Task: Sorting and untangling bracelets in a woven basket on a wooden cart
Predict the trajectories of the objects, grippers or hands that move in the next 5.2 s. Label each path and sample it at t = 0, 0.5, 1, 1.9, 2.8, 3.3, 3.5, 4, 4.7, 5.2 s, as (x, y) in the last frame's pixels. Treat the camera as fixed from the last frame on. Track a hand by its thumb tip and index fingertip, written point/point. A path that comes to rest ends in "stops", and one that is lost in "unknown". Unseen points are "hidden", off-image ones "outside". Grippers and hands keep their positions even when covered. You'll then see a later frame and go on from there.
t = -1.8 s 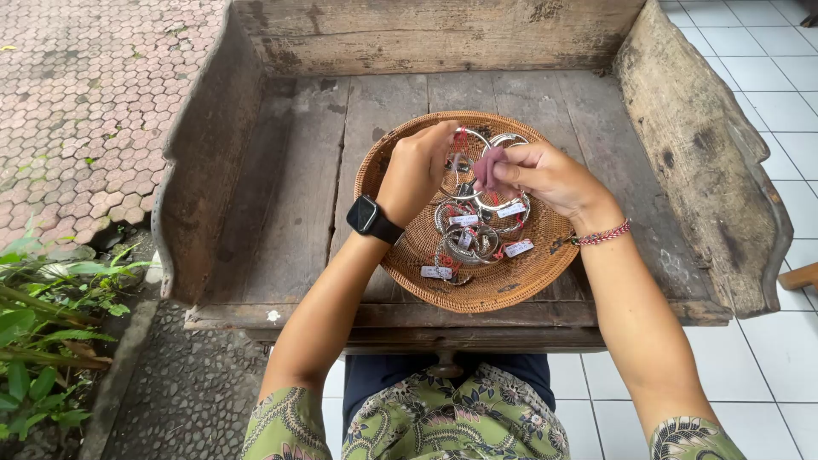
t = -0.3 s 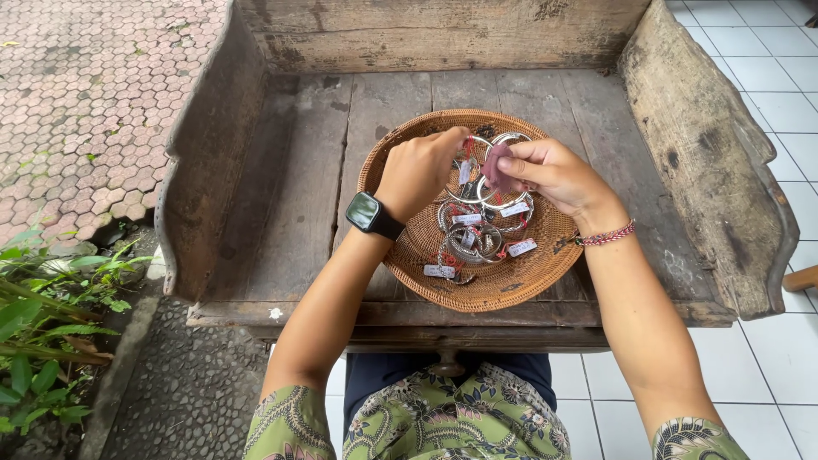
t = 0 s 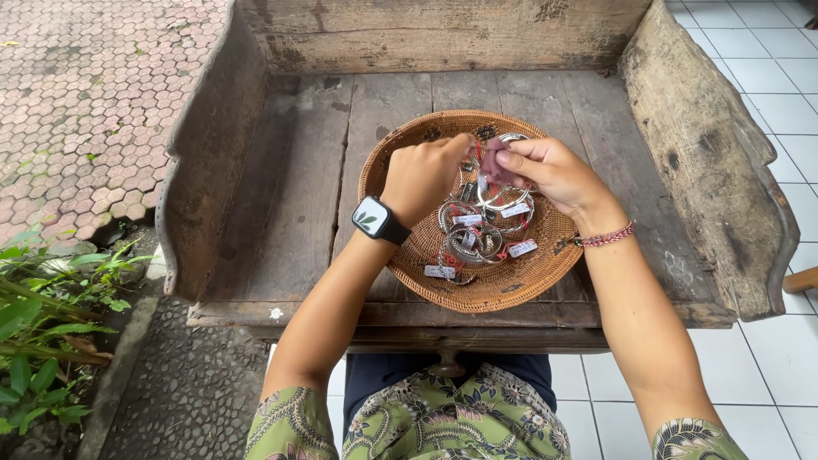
purple polishing cloth: (496, 164) (495, 170) (493, 181) (493, 181) (497, 167) (496, 156) (495, 164) (496, 152) (501, 163) (507, 144)
smooth silver bangle: (470, 158) (469, 161) hidden hidden (473, 166) (468, 143) (467, 151) (466, 145) (473, 152) (479, 134)
left hand: (463, 150)/(468, 148) (467, 160)/(478, 135) (474, 160)/(473, 164) (470, 171)/(474, 170) (468, 158)/(484, 144) (451, 138)/(459, 132) (457, 144)/(475, 120) (444, 140)/(452, 130) (455, 146)/(473, 132) (468, 157)/(461, 142)
right hand: (496, 155)/(484, 165) (489, 164)/(482, 177) (487, 174)/(481, 189) (484, 173)/(476, 190) (490, 162)/(482, 174) (492, 154)/(482, 160) (486, 159)/(478, 170) (491, 153)/(485, 155) (487, 159)/(485, 168) (508, 138)/(498, 136)

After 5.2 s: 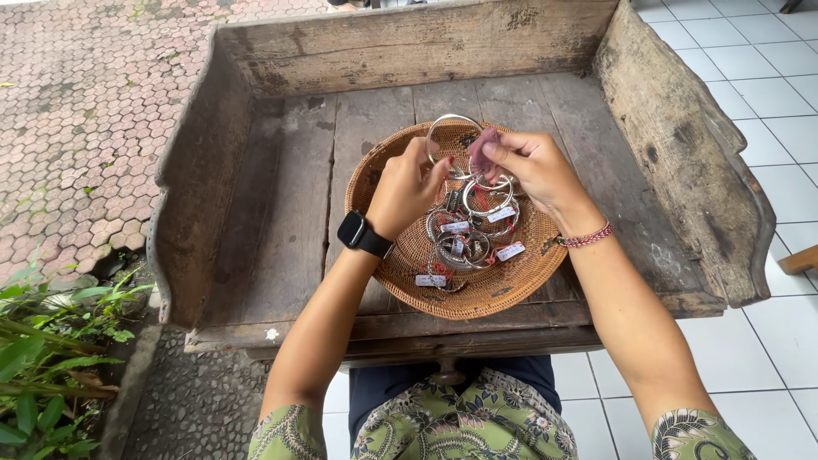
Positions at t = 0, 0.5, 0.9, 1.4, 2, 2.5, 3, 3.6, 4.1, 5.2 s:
purple polishing cloth: (483, 152) (473, 179) (481, 159) (474, 188) (477, 176) (473, 173) (477, 191) (476, 174) stops
smooth silver bangle: (455, 144) (449, 169) (451, 154) (452, 178) (449, 171) (448, 173) (455, 184) (449, 167) (451, 171) (451, 162)
left hand: (447, 167)/(439, 153) (429, 168)/(446, 163) (433, 163)/(432, 154) (436, 178)/(439, 178) (435, 167)/(432, 169) (432, 165)/(432, 169) (447, 182)/(455, 185) (434, 162)/(428, 167) (440, 163)/(434, 169) (448, 177)/(448, 133)
right hand: (482, 146)/(473, 145) (472, 173)/(465, 176) (477, 154)/(468, 150) (471, 181)/(463, 184) (473, 172)/(464, 175) (468, 174)/(462, 181) (472, 190)/(464, 197) (471, 170)/(460, 176) stops

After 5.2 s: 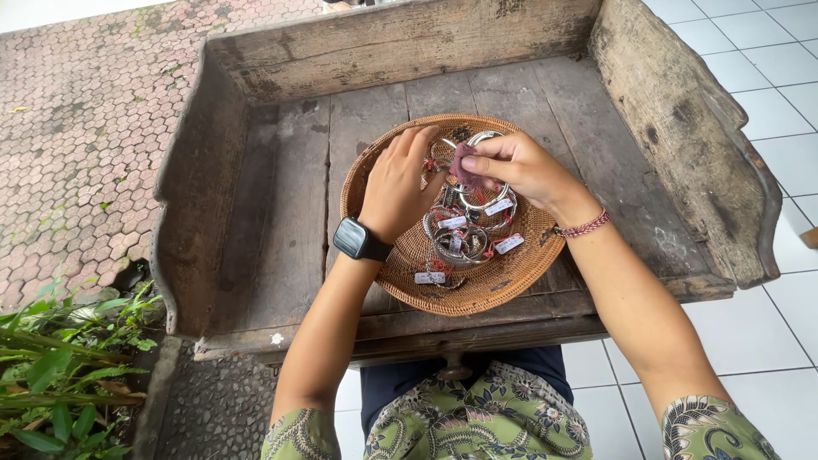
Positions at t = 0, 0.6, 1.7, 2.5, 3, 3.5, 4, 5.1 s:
left hand: (440, 172)/(436, 129) (429, 155)/(436, 144) (439, 157)/(451, 137) (440, 159)/(446, 136) (418, 148)/(425, 136) (420, 149)/(427, 133) (431, 155)/(426, 110) (422, 161)/(423, 159)
right hand: (462, 162)/(455, 173) (461, 172)/(452, 179) (461, 170)/(454, 178) (465, 166)/(458, 174) (461, 167)/(450, 170) (461, 159)/(448, 164) (472, 147)/(457, 150) (471, 162)/(458, 168)

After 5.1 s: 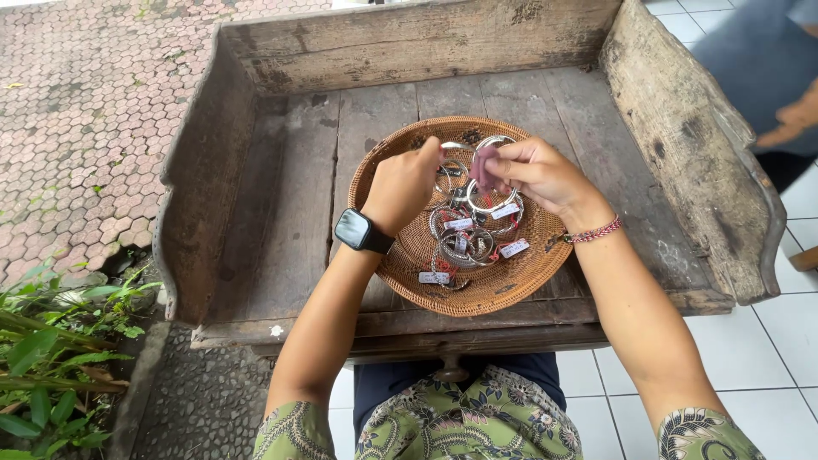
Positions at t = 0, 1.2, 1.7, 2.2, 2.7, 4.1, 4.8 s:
purple polishing cloth: (484, 166) (478, 178) (482, 172) (479, 167) (467, 168) (472, 163) (483, 149)
smooth silver bangle: (455, 161) (456, 172) (455, 167) (452, 167) (443, 137) (424, 185) (403, 210)
braided silver bangle: (454, 223) (454, 223) (454, 223) (454, 223) (454, 223) (454, 223) (467, 192)
left hand: (435, 161)/(435, 158) (446, 157)/(453, 158) (440, 151)/(443, 144) (443, 157)/(443, 155) (420, 139)/(433, 149) (453, 218)/(431, 215) (463, 175)/(477, 169)
right hand: (484, 164)/(471, 169) (476, 174)/(464, 179) (476, 169)/(465, 178) (471, 165)/(467, 177) (457, 172)/(461, 174) (471, 169)/(477, 175) (486, 149)/(473, 152)

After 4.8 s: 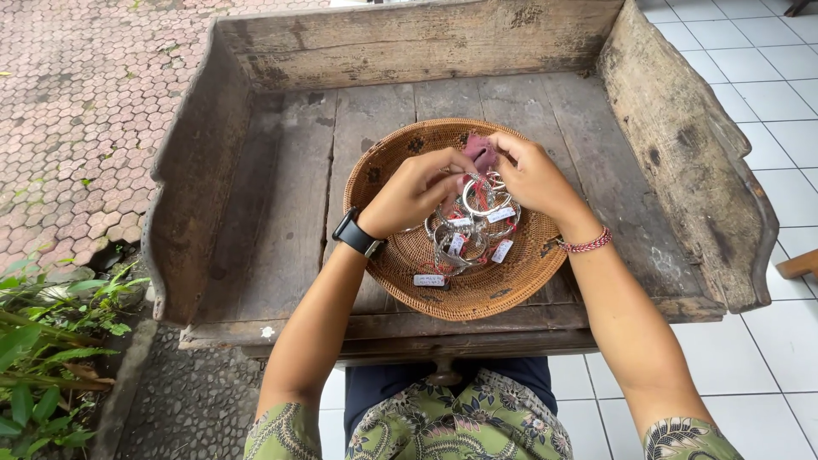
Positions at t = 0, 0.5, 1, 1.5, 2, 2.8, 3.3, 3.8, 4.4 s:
purple polishing cloth: (479, 152) (475, 174) (481, 149) (490, 152) (475, 180) (475, 179) (485, 150) (476, 188) (478, 186)
braided silver bangle: (463, 195) (467, 180) (472, 166) (473, 157) (464, 187) (466, 187) (464, 170) (462, 188) (463, 184)
left hand: (458, 178)/(473, 172) (472, 212)/(480, 214) (459, 160)/(456, 154) (451, 152)/(461, 156) (460, 176)/(457, 199) (457, 180)/(457, 201) (443, 157)/(459, 167) (460, 171)/(463, 186) (457, 168)/(464, 185)
right hand: (483, 152)/(469, 155) (472, 170)/(457, 180) (479, 149)/(465, 153) (490, 153)/(480, 156) (476, 178)/(465, 177) (472, 173)/(463, 180) (484, 150)/(478, 143) (465, 178)/(462, 195) (475, 177)/(464, 191)

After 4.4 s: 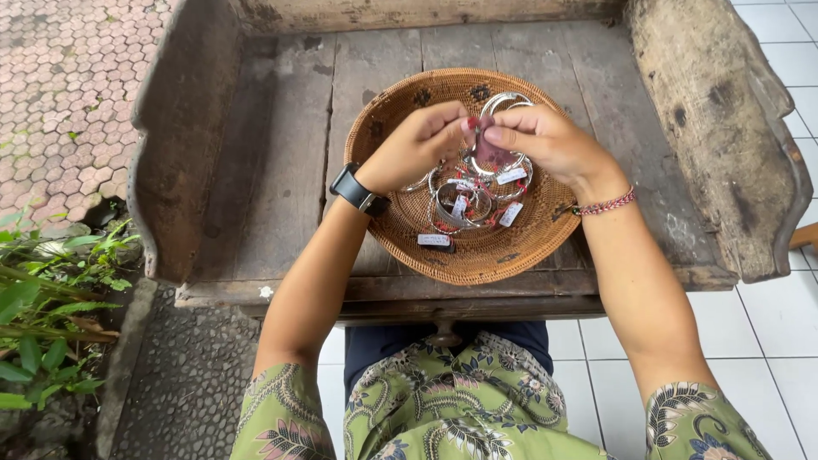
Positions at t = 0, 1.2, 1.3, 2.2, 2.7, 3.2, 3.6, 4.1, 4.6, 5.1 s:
purple polishing cloth: (491, 142) (488, 143) (488, 139) (480, 130) (476, 125) (482, 143) (483, 126) (486, 104) (492, 114) (487, 139)
braided silver bangle: (476, 138) (474, 141) (470, 136) (460, 124) (456, 123) (463, 133) (460, 120) (466, 135) (474, 122) (471, 128)
left hand: (469, 120)/(476, 140) (468, 126)/(470, 150) (457, 111)/(465, 136) (448, 98)/(451, 126) (440, 96)/(450, 123) (452, 109)/(457, 136) (440, 93)/(456, 119) (451, 103)/(456, 130) (461, 106)/(463, 118) (455, 112)/(469, 124)
right hand: (488, 131)/(475, 147) (486, 138)/(472, 151) (486, 133)/(471, 146) (476, 133)/(469, 134) (474, 130)/(477, 131) (468, 126)/(482, 144) (473, 128)/(472, 128) (495, 102)/(477, 93) (488, 109)/(487, 107) (473, 127)/(475, 141)

